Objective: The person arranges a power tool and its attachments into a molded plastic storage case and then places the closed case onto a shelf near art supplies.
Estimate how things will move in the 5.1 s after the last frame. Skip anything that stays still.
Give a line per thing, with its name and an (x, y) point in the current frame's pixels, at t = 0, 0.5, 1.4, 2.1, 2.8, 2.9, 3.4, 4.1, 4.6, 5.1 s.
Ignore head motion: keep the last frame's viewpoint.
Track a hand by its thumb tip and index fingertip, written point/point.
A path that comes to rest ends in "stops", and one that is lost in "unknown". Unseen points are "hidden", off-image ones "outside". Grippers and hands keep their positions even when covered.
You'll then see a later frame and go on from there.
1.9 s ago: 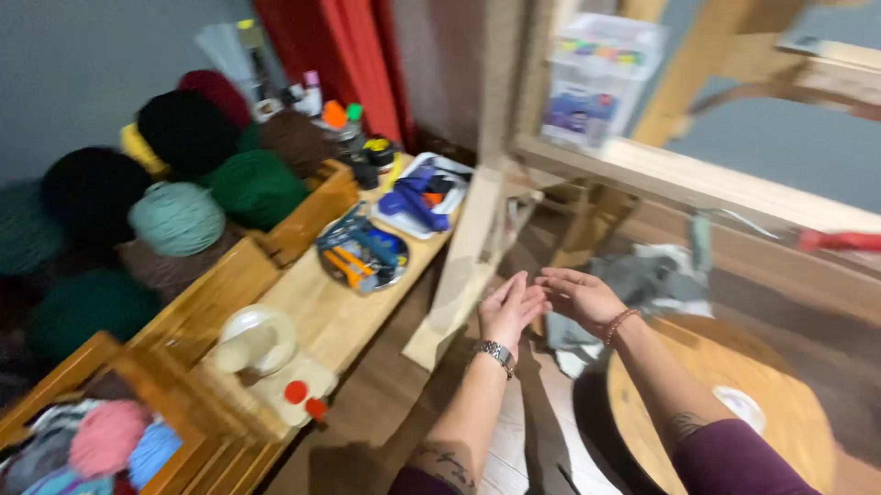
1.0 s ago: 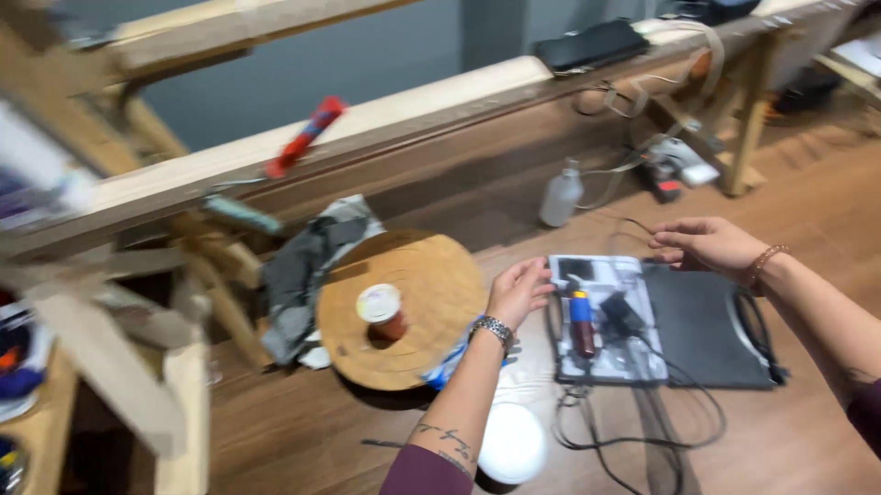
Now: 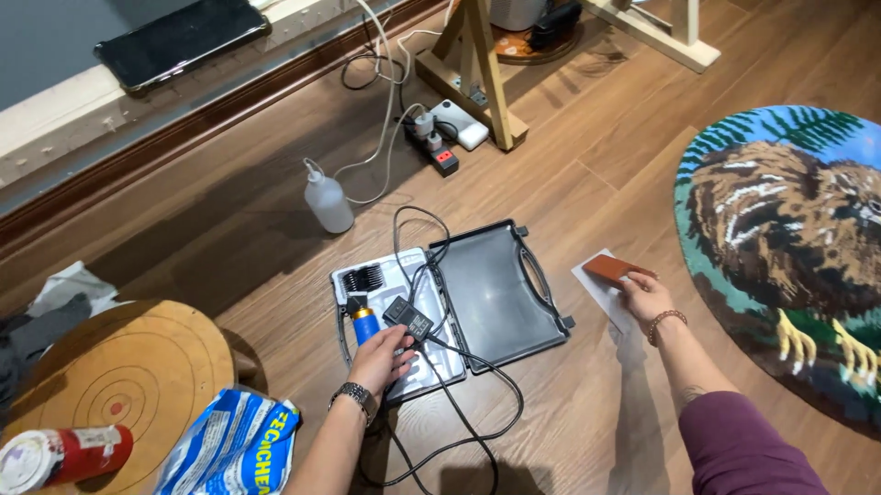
brown and clear trimming guide: (613, 274) (442, 237) outside outside outside outside outside hidden hidden hidden
red and blue electric clipper: (365, 325) (365, 325) (365, 325) (365, 325) (365, 325) (365, 325) (365, 325) (365, 325) (394, 330) (385, 347)
black power cord with adapter: (440, 378) (440, 378) (440, 378) (440, 378) (440, 378) (440, 378) (440, 378) (428, 375) (476, 377) (473, 347)
left hand: (401, 327)/(401, 328) (363, 329)/(343, 295) outside outside outside outside (196, 445)/(176, 425) (335, 398)/(325, 391) (426, 356)/(392, 346) (418, 369)/(411, 369)
right hand: (626, 280)/(632, 273) (476, 226)/(481, 207) outside outside (123, 364)/(123, 361) (160, 338)/(158, 338) (277, 306)/(281, 295) (413, 337)/(412, 308) (470, 330)/(485, 306) (441, 295)/(459, 285)

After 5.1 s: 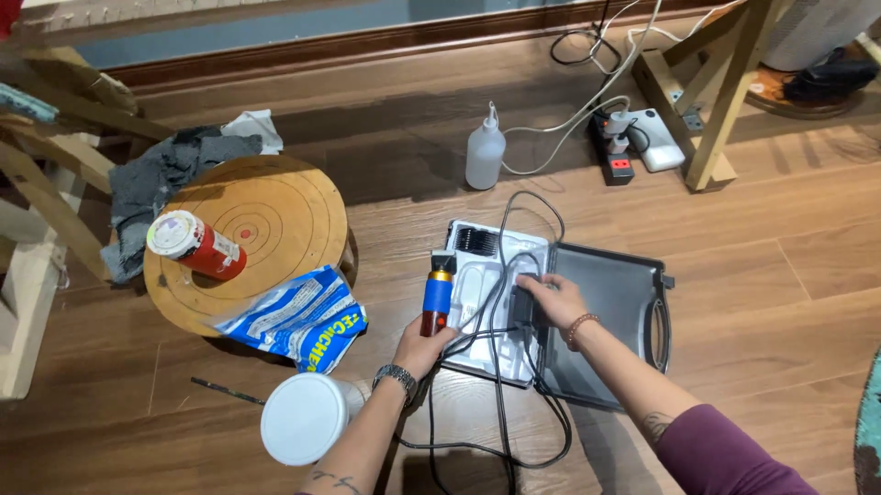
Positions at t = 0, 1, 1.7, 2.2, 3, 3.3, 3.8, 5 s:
red and blue electric clipper: (436, 298) (413, 351) (500, 319) (419, 296) (422, 331) (449, 347) (483, 369) (605, 336)
black plastic case with white molded tray: (551, 313) (546, 309) (536, 312) (594, 312) (621, 355) stops
black power cord with adapter: (516, 337) (469, 407) (516, 390) (500, 391) (455, 413) (454, 448) (431, 426) (466, 465)
left hand: (455, 334)/(449, 332) (448, 391)/(438, 363) (519, 371)/(504, 354) (468, 359)/(453, 314) (449, 381)/(438, 364) (464, 397)/(448, 361) (465, 404)/(441, 393) (458, 444)/(440, 426)
right hand: (511, 280)/(534, 283) (526, 308)/(553, 287) (521, 320)/(544, 293) (584, 321)/(602, 301) (541, 331)/(543, 318) (433, 372)/(439, 361) (479, 366)/(474, 362) (604, 360)/(611, 327)

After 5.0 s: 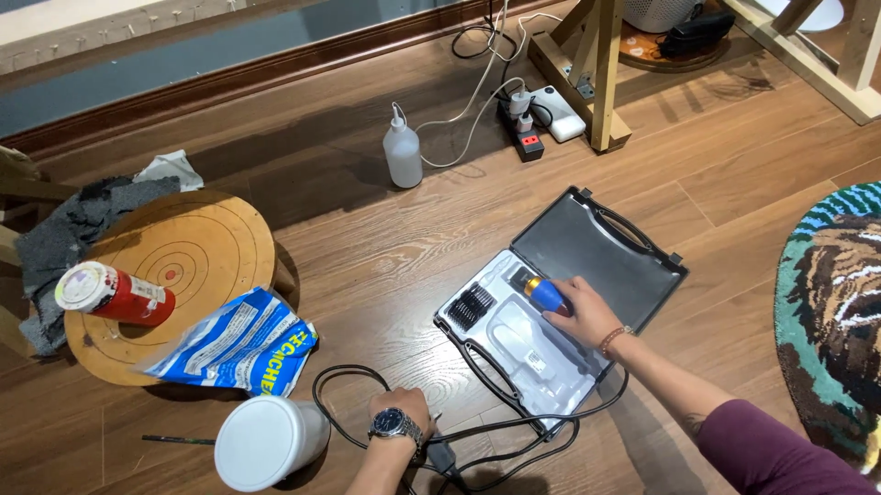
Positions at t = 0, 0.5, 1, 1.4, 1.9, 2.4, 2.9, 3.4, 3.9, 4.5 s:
red and blue electric clipper: (545, 294) (538, 295) (513, 273) (512, 271) (512, 271) (516, 268) (510, 266) stops
black plastic case with white molded tray: (562, 302) (557, 298) (532, 274) (518, 266) stops
black power cord with adapter: (438, 443) (457, 404) (457, 404) (457, 404) (494, 374) (499, 369) (499, 369) (502, 369) (517, 368) (499, 299)
left hand: (429, 427)/(410, 414) (451, 354)/(443, 322) (460, 329)/(452, 304) (469, 348)/(427, 313) (487, 322)/(480, 313) (490, 272)/(494, 258) (460, 264)/(469, 255) (460, 268)/(467, 256) (497, 367)/(494, 357) (445, 292)/(449, 288)
right hand: (547, 316)/(548, 285) (539, 312)/(539, 283) (517, 280)/(510, 258) (577, 264)/(580, 250) (589, 293)/(587, 283) (558, 274)/(557, 262) (558, 277)/(552, 259) (582, 287)/(575, 276) (606, 328)/(584, 306) (574, 315)/(568, 311)

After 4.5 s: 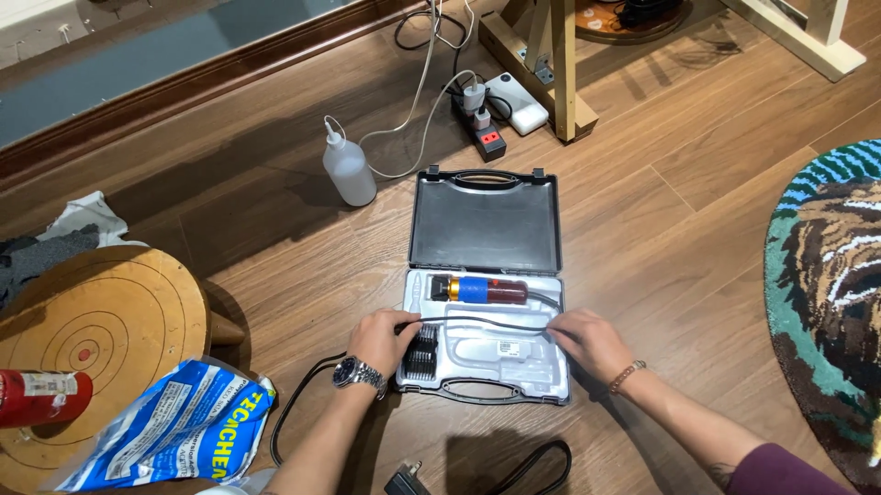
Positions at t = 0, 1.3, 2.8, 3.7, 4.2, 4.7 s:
black power cord with adapter: (475, 320) (474, 356) (493, 331) stops
left hand: (413, 327)/(418, 320) (474, 369)/(490, 373) (470, 334)/(471, 341) (454, 309)/(466, 305) (445, 329)/(456, 321) (435, 334)/(449, 336)
right hand: (555, 334)/(548, 329) (511, 360)/(509, 352) (522, 384)/(505, 374) (539, 324)/(533, 325) (536, 326)/(522, 318) (540, 332)/(529, 323)

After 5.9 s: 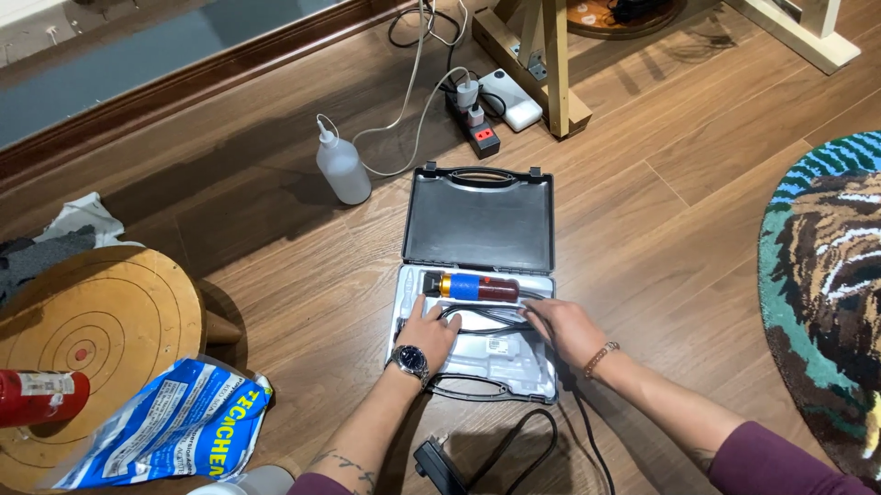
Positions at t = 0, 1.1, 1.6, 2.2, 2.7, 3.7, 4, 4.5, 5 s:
left hand: (443, 331)/(456, 316) (442, 321)/(456, 314) (437, 331)/(453, 328) (442, 321)/(459, 313) (451, 334)/(444, 314) (475, 362)/(490, 328) (478, 360)/(491, 333) (473, 350)/(486, 333) (459, 335)/(459, 322)
right hand: (527, 311)/(522, 313) (529, 331)/(514, 314) (522, 335)/(512, 319) (525, 346)/(517, 319) (526, 362)/(521, 326) (539, 344)/(523, 323) (579, 357)/(544, 342) (535, 323)/(535, 325) (529, 313)/(527, 313)

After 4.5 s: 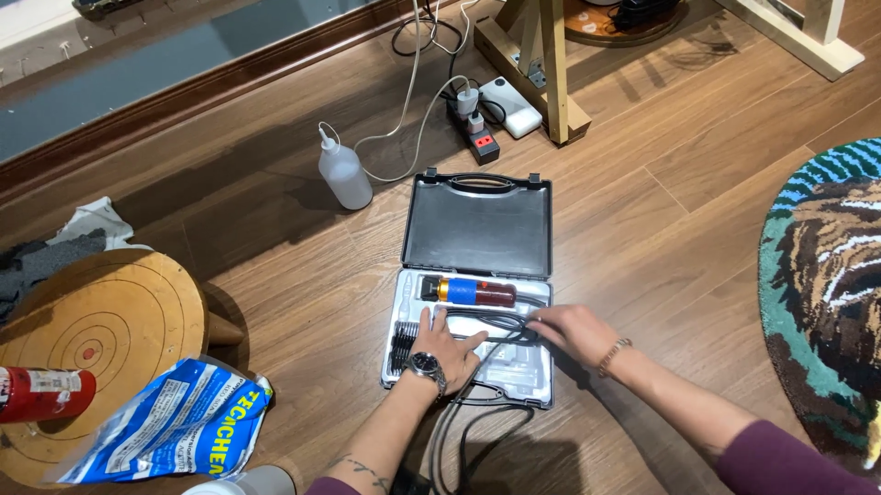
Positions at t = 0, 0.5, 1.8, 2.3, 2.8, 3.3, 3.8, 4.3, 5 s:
left hand: (470, 351)/(484, 334) (457, 336)/(457, 323) (442, 330)/(442, 327) (440, 329)/(441, 329) (475, 335)/(435, 345) (457, 326)/(480, 311) (455, 334)/(474, 321) (464, 332)/(475, 324) (474, 344)/(481, 330)
right hand: (532, 324)/(532, 326) (526, 314)/(524, 314) (487, 363)/(494, 344) (496, 383)/(473, 371) (536, 380)/(524, 353) (536, 346)/(537, 355) (496, 310)/(513, 310) (492, 315)/(500, 308) (514, 342)/(510, 321)

